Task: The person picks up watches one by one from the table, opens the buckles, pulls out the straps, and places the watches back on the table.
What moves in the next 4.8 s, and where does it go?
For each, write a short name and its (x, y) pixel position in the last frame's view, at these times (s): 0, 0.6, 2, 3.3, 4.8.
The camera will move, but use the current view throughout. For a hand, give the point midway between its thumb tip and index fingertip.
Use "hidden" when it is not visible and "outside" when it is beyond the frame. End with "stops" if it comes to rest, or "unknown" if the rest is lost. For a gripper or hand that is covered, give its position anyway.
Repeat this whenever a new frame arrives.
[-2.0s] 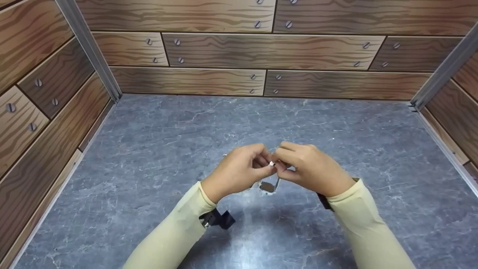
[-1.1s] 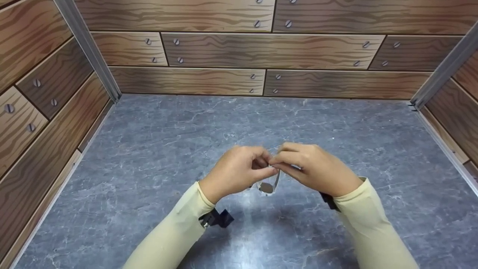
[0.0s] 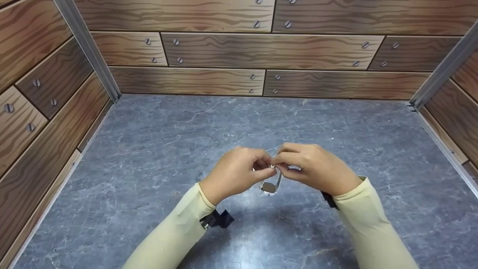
white-strapped wristwatch: (270, 185) (275, 184) (275, 187) (277, 183) (277, 178)

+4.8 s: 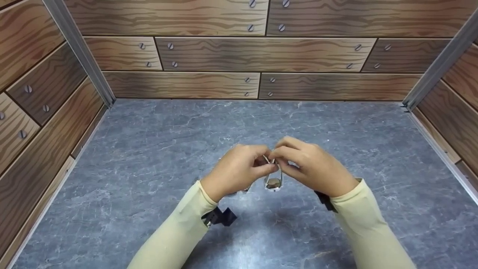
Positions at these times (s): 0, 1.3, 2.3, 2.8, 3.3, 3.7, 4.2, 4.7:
white-strapped wristwatch: (273, 182) (272, 177) (273, 176) (274, 174) (268, 173) (270, 176) stops
left hand: (283, 170) (281, 166) stops
right hand: (280, 164) (279, 157) (283, 147) (285, 144) (284, 145) (283, 145) (282, 145) (281, 150)

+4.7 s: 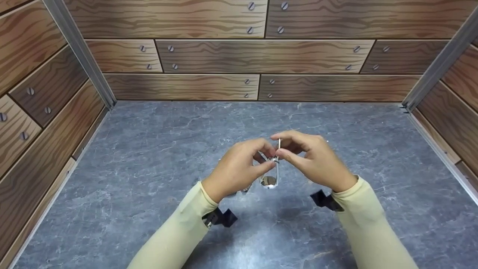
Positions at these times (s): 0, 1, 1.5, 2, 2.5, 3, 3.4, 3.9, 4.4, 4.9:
white-strapped wristwatch: (270, 179) (272, 181) (276, 178) (277, 179) (278, 182) (274, 174) (274, 172) (276, 169) (282, 162) (278, 168)
left hand: (282, 163) (277, 166) (280, 168) (282, 163) (285, 169) (283, 161) (281, 158) (277, 152) (272, 147) (270, 151)
right hand: (280, 150) (281, 146) (279, 152) (279, 154) (277, 154) (277, 154) (277, 155) (281, 154) (293, 145) (291, 148)

